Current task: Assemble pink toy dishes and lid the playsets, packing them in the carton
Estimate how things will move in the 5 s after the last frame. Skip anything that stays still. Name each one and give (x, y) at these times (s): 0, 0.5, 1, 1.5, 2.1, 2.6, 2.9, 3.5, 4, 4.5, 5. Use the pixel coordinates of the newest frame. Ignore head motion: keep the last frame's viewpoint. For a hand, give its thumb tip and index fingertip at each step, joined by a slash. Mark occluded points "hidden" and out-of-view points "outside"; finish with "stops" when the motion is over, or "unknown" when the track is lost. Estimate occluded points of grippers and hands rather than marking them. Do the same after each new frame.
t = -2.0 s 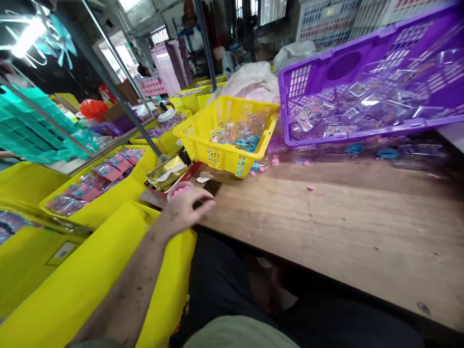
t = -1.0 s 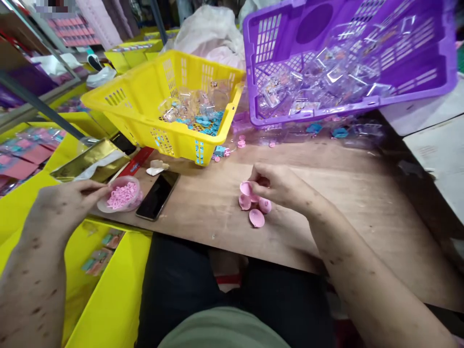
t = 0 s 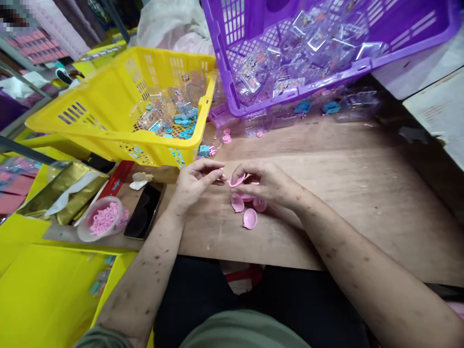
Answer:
pink toy dish: (237, 180) (237, 181) (235, 181) (205, 193) stops
pink toy dish: (238, 203) (238, 203) (238, 203) (232, 201) (225, 199) (226, 204) (223, 203) (224, 202) (225, 207) (223, 204) (204, 202)
left hand: (227, 172)/(223, 168) (231, 179)/(226, 176) (231, 179)/(225, 177) (160, 193)/(162, 187) (96, 218)/(91, 221) (209, 201)/(207, 194) (214, 204)/(214, 196) (213, 205)/(214, 197) (217, 208)/(218, 201) (214, 205)/(217, 198) (118, 212)/(110, 211)

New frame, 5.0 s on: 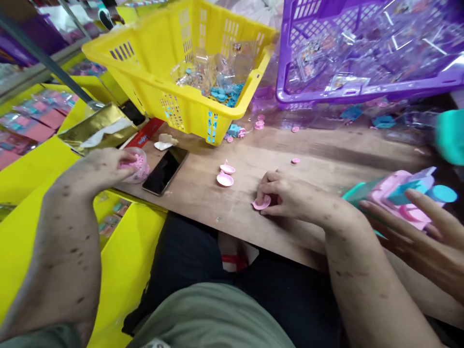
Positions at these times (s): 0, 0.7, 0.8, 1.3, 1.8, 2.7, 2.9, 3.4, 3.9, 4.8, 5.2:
pink toy dish: (262, 203) (247, 185) (246, 184) (243, 199) (243, 196) (237, 193) stops
pink toy dish: hidden hidden hidden hidden hidden (268, 187) (272, 182) (255, 175) (251, 187) stops
left hand: (141, 164)/(134, 160) (129, 164)/(127, 158) (127, 161)/(129, 156) (229, 187)/(227, 181) (243, 195)/(239, 187) (234, 191)/(235, 185) (178, 161)/(181, 156) (128, 158)/(126, 150) (232, 176)/(226, 161) (245, 184)/(239, 176) (247, 187)/(241, 179)
right hand: (259, 210)/(260, 206) (244, 191)/(245, 191) (244, 191)/(244, 191) (241, 209)/(246, 206) (243, 206)/(244, 204) (264, 185)/(270, 180) (265, 181)/(267, 182) (251, 177)/(256, 180) (241, 195)/(244, 194) (242, 204)/(247, 196) (243, 200)/(245, 195)

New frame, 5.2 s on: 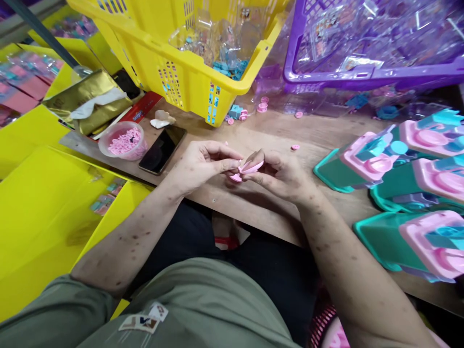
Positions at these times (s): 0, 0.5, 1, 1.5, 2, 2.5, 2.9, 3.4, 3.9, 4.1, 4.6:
pink toy dish: (251, 167) (224, 153) (221, 166) stops
pink toy dish: hidden (275, 167) (269, 162) (266, 159) (250, 169) (252, 168) (249, 169) (241, 175) (236, 182) (239, 183) (254, 157)
pink toy dish: (280, 185) (280, 185) (273, 179) hidden hidden hidden (265, 168) hidden hidden hidden (273, 162)
left hand: (247, 166)/(240, 159) (220, 155)/(217, 153) (135, 130)/(139, 126) (116, 139)/(121, 141) (193, 156)/(190, 160) (241, 152)/(234, 152) (237, 155)/(235, 151) (242, 169)/(235, 166) (238, 184)/(230, 182) (241, 186)/(229, 186) (243, 160)/(243, 157)
right hand: (242, 179)/(244, 176) (274, 155)/(285, 153) (268, 175)/(269, 170) (262, 161)/(254, 159) (242, 176)/(242, 176) (247, 172)/(235, 161) (243, 176)/(242, 170) (239, 181)/(237, 178) (238, 186)/(232, 187) (240, 188)/(235, 187) (272, 157)/(276, 147)

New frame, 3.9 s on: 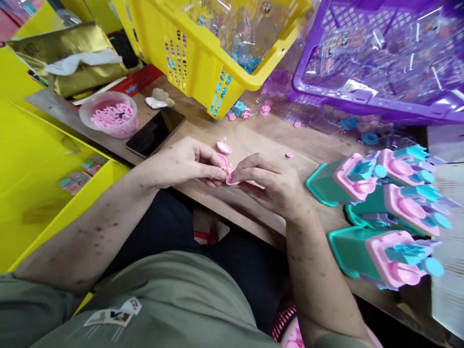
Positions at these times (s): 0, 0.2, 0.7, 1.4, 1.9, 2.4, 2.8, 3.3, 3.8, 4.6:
pink toy dish: (233, 180) (236, 181) (253, 157) hidden hidden hidden hidden hidden hidden hidden
pink toy dish: hidden hidden (270, 165) (254, 160) (248, 160) (243, 163) (241, 164) (241, 167) (242, 168) (246, 169)
left hand: (236, 181)/(226, 179) (239, 184)/(226, 182) (242, 158)/(242, 155) (112, 115)/(116, 108) (101, 102)/(99, 104) (107, 97)/(108, 95) (98, 97)/(104, 93) (107, 118)/(117, 117) (109, 117)/(108, 117) unknown
right hand: (234, 183)/(228, 183) (236, 186)/(232, 184) (268, 160)/(275, 151) (253, 170)/(256, 170) (247, 170)/(244, 172) (243, 174)/(239, 175) (238, 176)/(236, 175) stops

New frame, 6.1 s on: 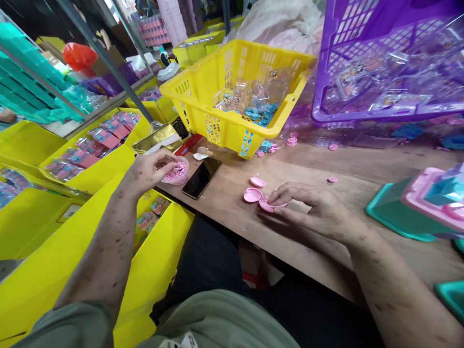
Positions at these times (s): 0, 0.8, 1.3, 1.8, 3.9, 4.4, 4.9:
pink toy dish: (278, 203) (283, 210) (281, 218) (284, 212) hidden hidden hidden
left hand: (181, 165)/(179, 161) (265, 204)/(269, 207) (265, 213)/(266, 217) (272, 214)/(267, 216) unknown
right hand: (275, 211)/(272, 212) (281, 222)/(281, 216) (281, 230)/(281, 225) (283, 228)/(281, 220) unknown

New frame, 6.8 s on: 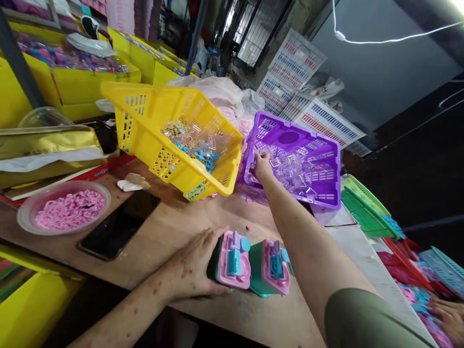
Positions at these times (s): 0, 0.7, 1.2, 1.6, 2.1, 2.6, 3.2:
pink and teal toy playset: (231, 259) (231, 263) (232, 264) (231, 261) (230, 263) (231, 267) (230, 271)
clear plastic lid: (259, 159) (265, 222) (239, 259) (229, 265) (231, 264) (235, 268) (234, 259)
left hand: (226, 299)/(228, 231) (231, 298)/(231, 234) (232, 301)/(232, 236) (229, 294)/(232, 234) (229, 294)/(230, 238) (231, 299)/(230, 242) (236, 299)/(231, 243)
right hand: (245, 167)/(249, 158) (265, 219)/(256, 199) (248, 257)/(235, 232) (240, 250)/(226, 232) (235, 253)/(226, 233) (241, 259)/(232, 238) (230, 255)/(224, 238)

